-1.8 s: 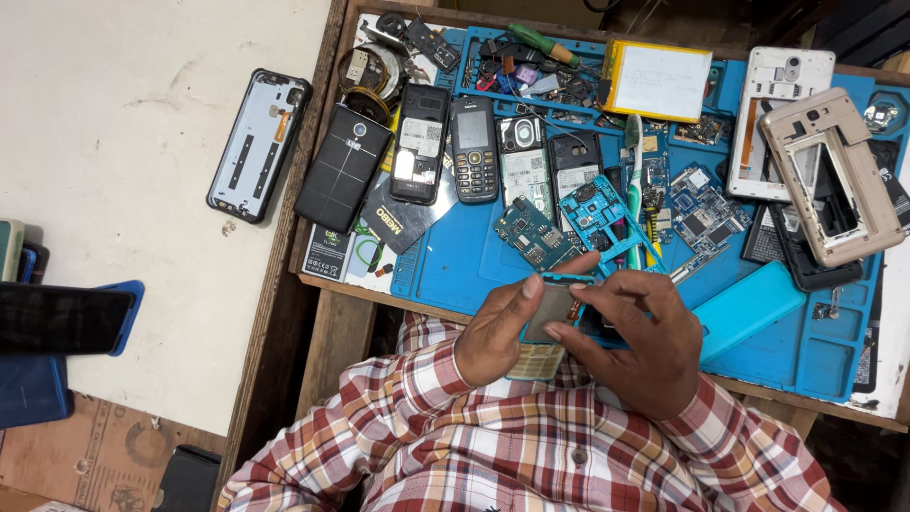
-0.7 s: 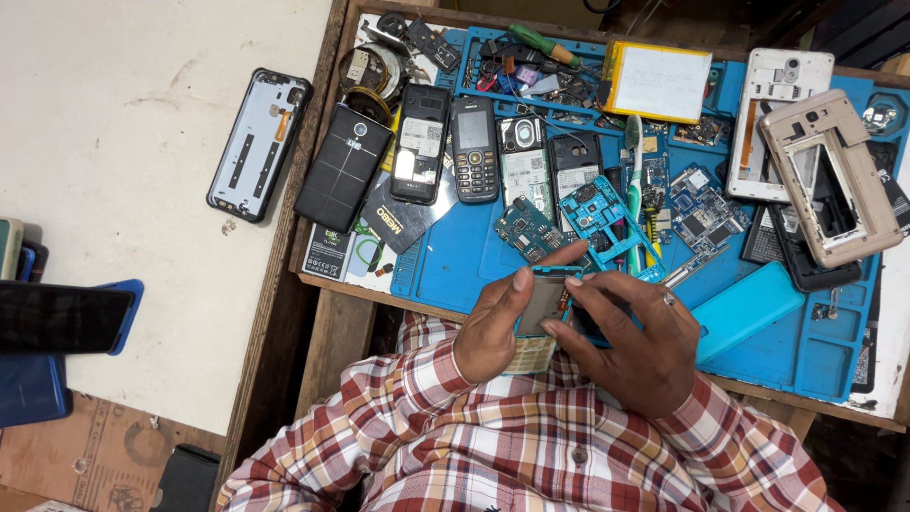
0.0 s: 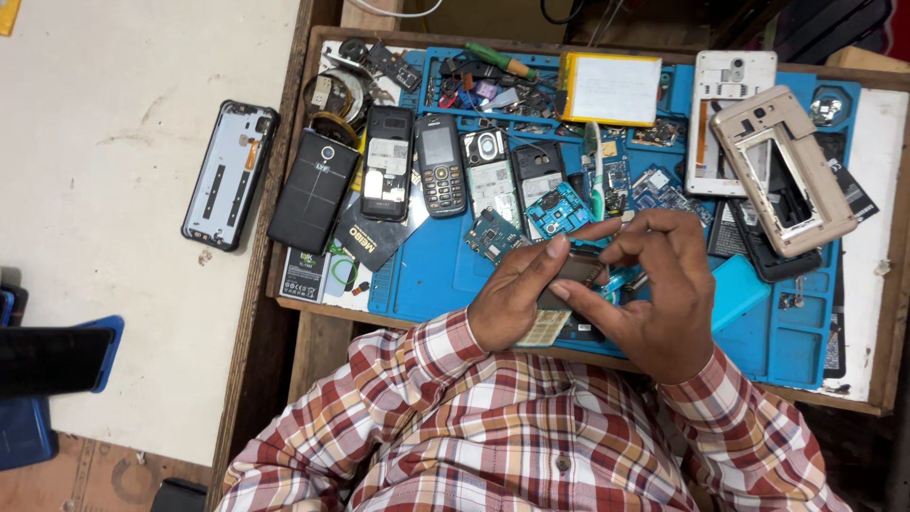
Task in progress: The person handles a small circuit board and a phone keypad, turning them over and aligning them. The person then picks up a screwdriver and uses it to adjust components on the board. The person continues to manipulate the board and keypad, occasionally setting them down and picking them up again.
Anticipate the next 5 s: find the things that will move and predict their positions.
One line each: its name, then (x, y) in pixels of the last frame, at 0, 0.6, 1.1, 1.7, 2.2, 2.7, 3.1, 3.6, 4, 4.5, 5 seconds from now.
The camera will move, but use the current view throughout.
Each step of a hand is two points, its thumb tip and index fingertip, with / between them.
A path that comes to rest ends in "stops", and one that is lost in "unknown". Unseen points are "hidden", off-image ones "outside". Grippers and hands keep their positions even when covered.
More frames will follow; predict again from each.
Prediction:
teal phone front housing with keypad: (557, 299) (546, 255) (540, 252) (553, 274) (559, 291) (575, 298) (588, 281) (599, 258) (600, 232) (608, 244) (603, 263)
small LCD screen with metal back: (576, 277) (599, 287) (601, 274) (616, 274) (578, 279) (589, 281) (601, 274) (610, 248) (613, 218) (622, 229) (606, 243)
left hand: (557, 235)/(612, 221) (561, 222)/(589, 177) (573, 243)/(576, 179) (533, 207)/(607, 219) (546, 233)/(613, 241) (589, 280)/(623, 235) (588, 286)/(619, 214) (579, 266)/(608, 262) (570, 261)/(595, 209) (573, 258)/(574, 202) (577, 286)/(591, 260)
right hand: (559, 285)/(609, 251) (626, 298)/(617, 288) (623, 270)/(619, 229) (635, 281)/(633, 244) (592, 283)/(595, 248) (594, 287)/(628, 236) (612, 287)/(633, 251) (633, 263)/(641, 237) (631, 256)/(642, 214) (632, 248)/(636, 223) (638, 245)/(635, 224)

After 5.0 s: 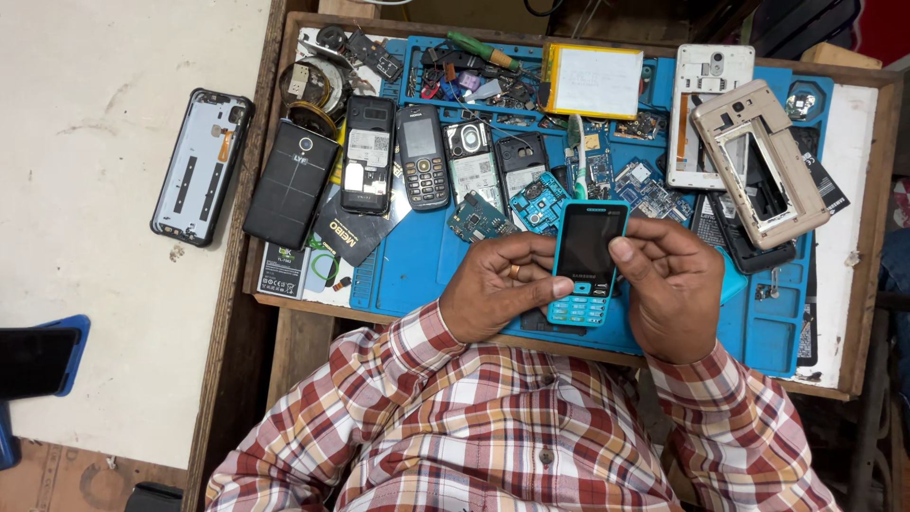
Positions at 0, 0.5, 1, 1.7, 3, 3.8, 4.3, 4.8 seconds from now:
teal phone front housing with keypad: (587, 263) (589, 258) (561, 261) (560, 263) (550, 247) (564, 265) (582, 263) (567, 274)
small LCD screen with metal back: (590, 243) (595, 238) (573, 238) (573, 246) (559, 228) (580, 245) (587, 255) (583, 256)
left hand: (562, 287)/(575, 260) (561, 276)/(564, 205) (540, 246)/(562, 283) (535, 249)/(571, 279) (509, 221)/(562, 245) (539, 242)/(576, 275) (560, 280)/(584, 227) (544, 264)/(585, 251)
right hand: (621, 245)/(618, 224) (624, 244)/(626, 220) (581, 275)/(596, 259) (566, 275)/(601, 228) (580, 268)/(593, 255) (567, 268)/(584, 259) (578, 287)/(588, 272) (568, 278)/(582, 264)

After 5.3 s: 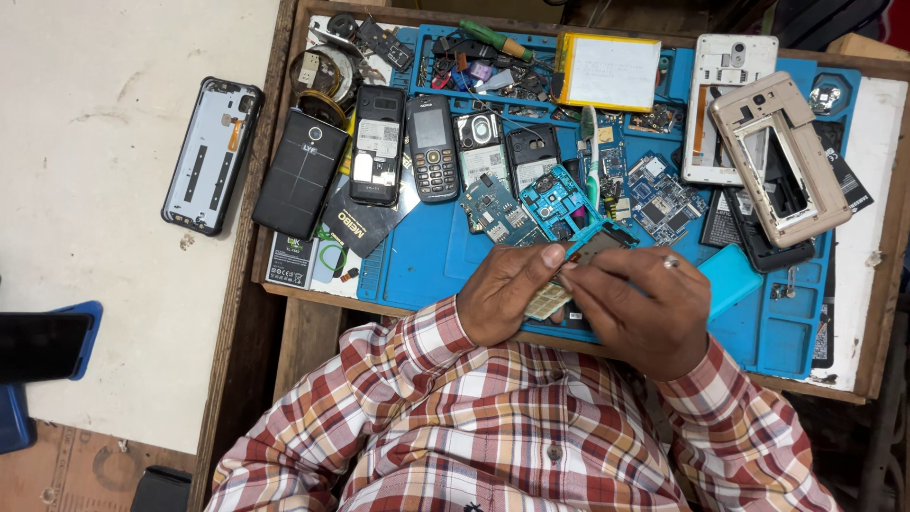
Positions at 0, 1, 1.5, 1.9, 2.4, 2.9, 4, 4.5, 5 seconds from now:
teal phone front housing with keypad: (574, 270) (517, 208) (505, 200) (504, 200) (479, 185) (490, 192) (552, 231) (558, 244) (557, 242)
small LCD screen with metal back: (594, 252) (522, 184) (505, 178) (504, 177) (476, 162) (488, 172) (560, 214) (567, 227) (566, 225)
yellow and black screwdriver: hidden (607, 237) (599, 248) (614, 244) (624, 247) (615, 261) stops
green and white toothbrush: (591, 168) (591, 168) (586, 199) (579, 175) stops
left hand: (549, 251)/(577, 288) (484, 195)/(531, 186) (471, 192)/(519, 180) (473, 199)/(521, 181) (458, 196)/(498, 174) (464, 202)/(504, 178) (546, 241)/(571, 204) (544, 246)/(565, 212) (548, 246)/(563, 207)
right hand: (570, 279)/(576, 272) (730, 199)/(744, 191) (584, 275)/(601, 226) (622, 259)/(619, 242) (631, 272)/(635, 237) (848, 191)/(891, 172) (815, 275)/(834, 282) (629, 265)/(639, 241) (618, 255)/(626, 240)

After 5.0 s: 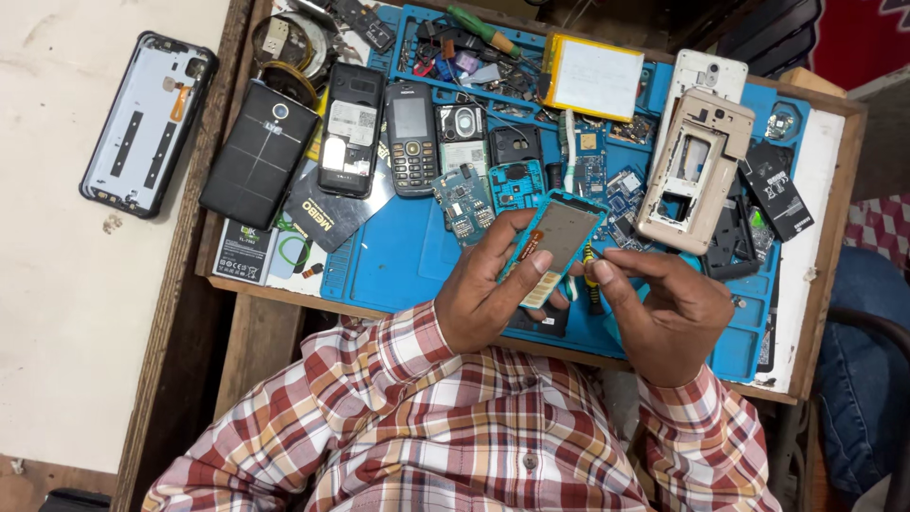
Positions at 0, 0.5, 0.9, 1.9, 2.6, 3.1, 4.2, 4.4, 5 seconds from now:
teal phone front housing with keypad: (549, 252) (558, 263) (565, 265) (558, 271) (564, 271) (566, 272) (565, 274) stops
small LCD screen with metal back: (559, 235) (570, 247) (580, 256) (568, 255) (574, 256) (577, 262) (576, 262) (581, 265) (583, 265)
left hand: (542, 256)/(555, 216) (554, 268)/(563, 226) (564, 286)/(573, 241) (555, 269)/(581, 252) (568, 280)/(581, 252) (569, 285)/(581, 252) stops
right hand: (606, 267)/(615, 252) (619, 257)/(629, 243) (618, 265)/(627, 257) (620, 264)/(633, 257) (627, 256)/(648, 244) (634, 260)/(642, 250) (607, 272)/(614, 252) (625, 269)/(634, 248) (626, 264)/(645, 248)

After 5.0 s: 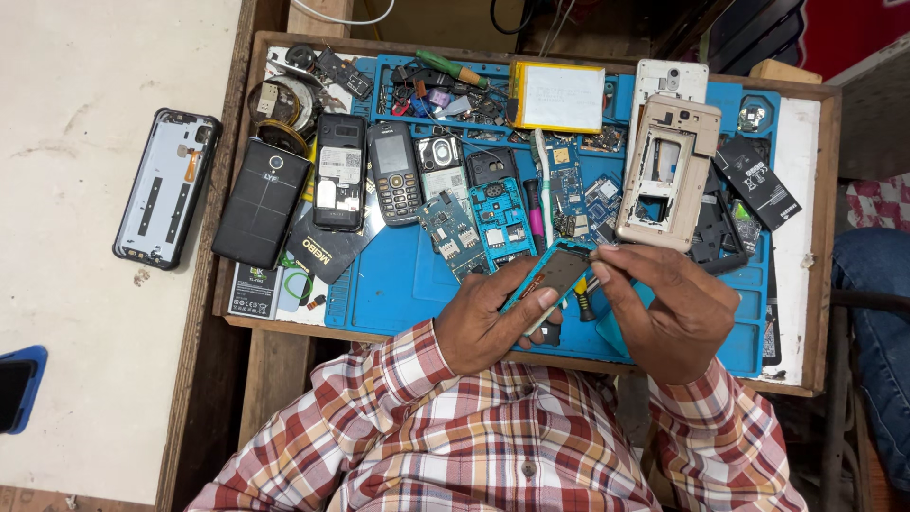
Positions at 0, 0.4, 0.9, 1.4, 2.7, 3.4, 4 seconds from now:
teal phone front housing with keypad: (547, 286) (546, 287) (550, 287) (528, 258) (496, 298) stops
left hand: (546, 295)/(563, 260) (549, 295)/(563, 261) (564, 312)/(575, 264) (543, 290)/(551, 240) (511, 261)/(527, 243) (506, 261)/(514, 266) (530, 281)/(531, 261)
right hand: (597, 268)/(611, 251) (595, 270)/(601, 253) (597, 267)/(600, 255) (590, 287)/(596, 281) (569, 290)/(568, 291) (575, 270)/(586, 255) (580, 276)/(576, 268)

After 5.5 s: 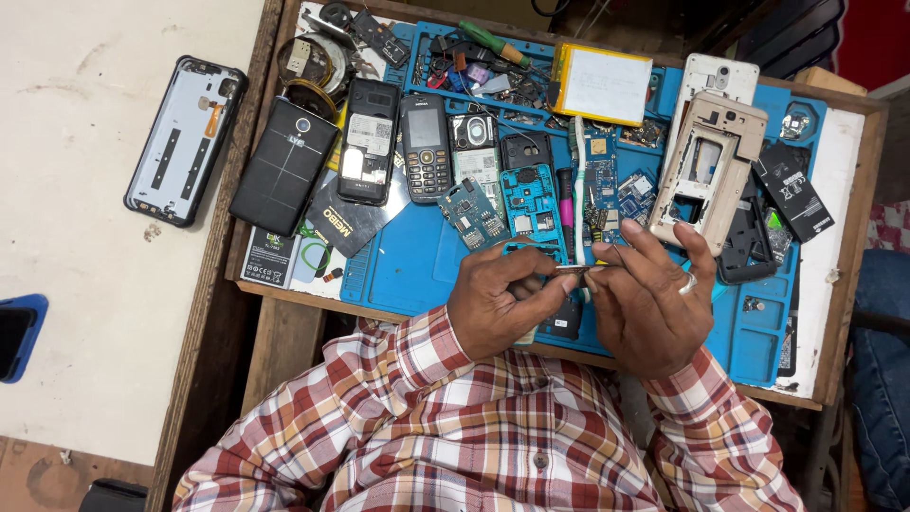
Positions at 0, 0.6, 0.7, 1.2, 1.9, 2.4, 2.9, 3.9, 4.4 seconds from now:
teal phone front housing with keypad: (526, 294) (535, 287) (533, 287) (537, 291) (526, 303) (532, 328) (533, 328) (535, 323) (526, 315)
small LCD screen with metal back: (580, 269) (602, 280) (601, 279) (605, 286) (582, 261) (596, 274) (613, 277) (603, 299) (590, 281)
left hand: (568, 284)/(560, 284) (573, 298)/(577, 278) (572, 296)/(574, 278) (576, 298)/(577, 283) (552, 264)/(553, 274) (577, 306)/(573, 315) (585, 325)/(584, 316) (577, 295)/(581, 300) (562, 279)/(571, 283)
right hand: (593, 270)/(600, 273) (596, 288)/(625, 251) (596, 294)/(618, 264) (599, 291)/(608, 275) (622, 270)/(612, 254) (635, 247)/(614, 270) (646, 246)/(631, 261) (623, 268)/(619, 284) (618, 278)/(611, 266)

